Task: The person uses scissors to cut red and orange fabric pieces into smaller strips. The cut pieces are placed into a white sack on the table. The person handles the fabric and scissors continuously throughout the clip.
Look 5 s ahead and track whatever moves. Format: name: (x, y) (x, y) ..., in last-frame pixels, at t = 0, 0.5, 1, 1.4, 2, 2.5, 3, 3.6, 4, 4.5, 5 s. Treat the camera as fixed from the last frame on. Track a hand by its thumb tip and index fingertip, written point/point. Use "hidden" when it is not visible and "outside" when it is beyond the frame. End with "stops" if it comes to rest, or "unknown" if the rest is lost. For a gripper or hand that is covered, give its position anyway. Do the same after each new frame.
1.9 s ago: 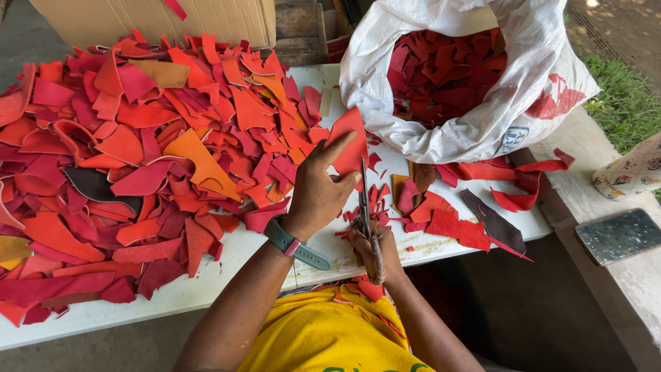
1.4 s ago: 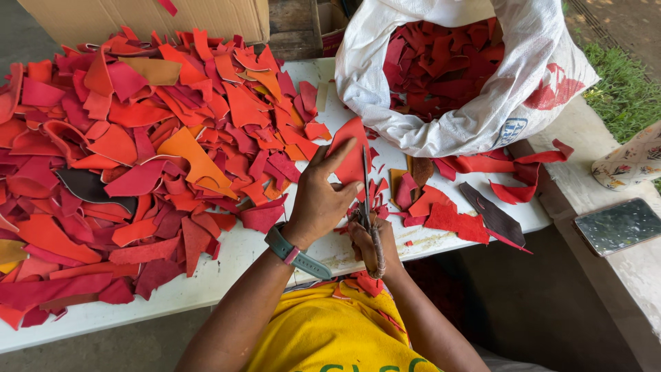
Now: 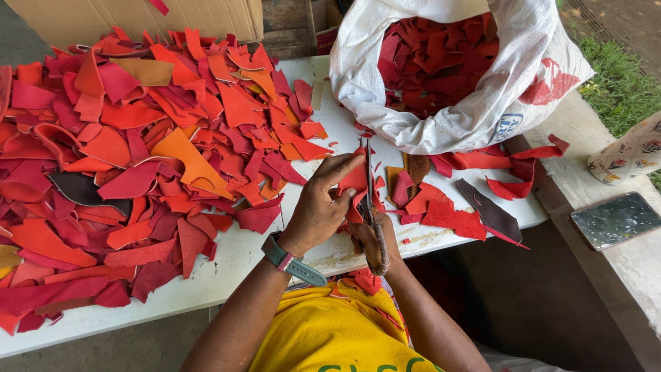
scissors with wrapped handles: (372, 215) (410, 203) (489, 204) (484, 202) (480, 203) (480, 202) (475, 203) (442, 208) (381, 222) (382, 215) (384, 217)
red leather piece: (354, 184) (190, 56) hidden hidden hidden hidden hidden hidden hidden hidden hidden
bunch of small red trimmings: (378, 198) (378, 198) (378, 198) (372, 210) (382, 266) (366, 283) stops
irregular orange leather piece: (393, 178) (393, 178) (393, 178) (393, 178) (393, 178) (401, 169) (367, 167) (343, 146) (357, 154) (368, 184) (377, 176)
left hand: (354, 190)/(364, 151) (208, 67)/(187, 42) (180, 75)/(179, 53) (378, 173)/(382, 151) (390, 241)/(389, 217) (398, 175)/(395, 157) (357, 169)/(352, 160) (337, 172)/(341, 156) (342, 174)/(352, 160) (362, 190)/(373, 176) (369, 190)/(375, 177)
right hand: (353, 219)/(354, 227) (392, 213)/(394, 230) (470, 208)/(465, 222) (467, 205)/(460, 219) (463, 207)/(456, 221) (461, 208)/(453, 220) (451, 208)/(445, 223) (419, 214)/(418, 226) (372, 242)/(369, 237) (371, 231)/(371, 235) (373, 233)/(376, 236)

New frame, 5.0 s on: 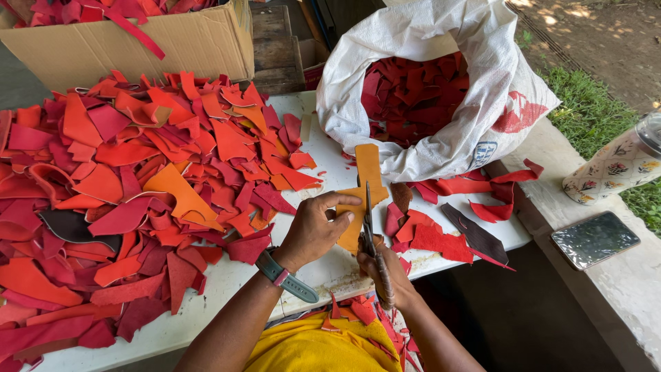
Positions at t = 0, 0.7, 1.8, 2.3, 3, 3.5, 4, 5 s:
scissors with wrapped handles: (370, 241) (372, 237) (354, 244) (356, 242) (367, 244) (365, 244) (421, 229) (408, 232)
irregular orange leather piece: (358, 202) (353, 212) (331, 173) (336, 189) (349, 215) (348, 212) (220, 128) (243, 133)
rectangular orange leather strip: hidden hidden (351, 177) (351, 177) (351, 177) (351, 177) (351, 177) (337, 192)
left hand: (352, 215)/(358, 202) (351, 223)/(356, 212) (338, 199)/(336, 160) (341, 199)/(342, 168) (354, 226)/(353, 196) (353, 225)/(352, 198) (266, 159)/(254, 145) (352, 212)/(353, 208)
right hand: (360, 257)/(363, 260) (363, 249)/(367, 261) (343, 256)/(345, 263) (343, 252)/(344, 260) (347, 250)/(346, 261) (352, 247)/(354, 264) (405, 234)/(403, 252) (393, 233)/(395, 251)

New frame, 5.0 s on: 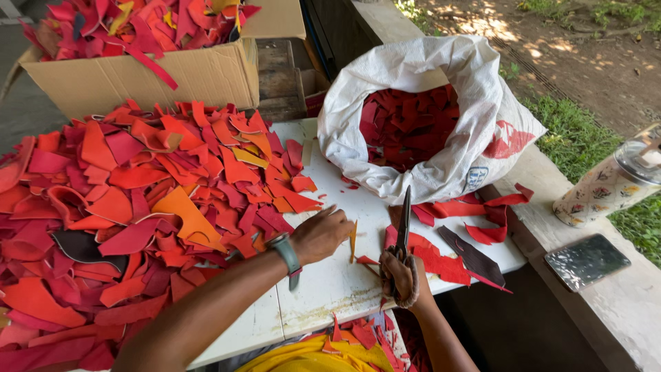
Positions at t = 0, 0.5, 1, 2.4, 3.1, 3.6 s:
scissors with wrapped handles: (401, 251) (367, 261) (349, 262) (354, 260) (360, 256) (408, 245)
rectangular orange leather strip: (327, 212) (321, 219) (320, 203) (329, 239) (329, 238) (309, 234)
left hand: (345, 231)/(346, 228) (324, 218)/(321, 196) (329, 218)/(326, 185) (339, 236)/(336, 210) (336, 239)/(325, 214) (315, 228)/(306, 209)
right hand: (385, 251)/(388, 270) (353, 271)/(353, 280) (340, 279)/(338, 277) (340, 274)/(338, 279) (345, 259)/(351, 280) (391, 252)/(392, 269)

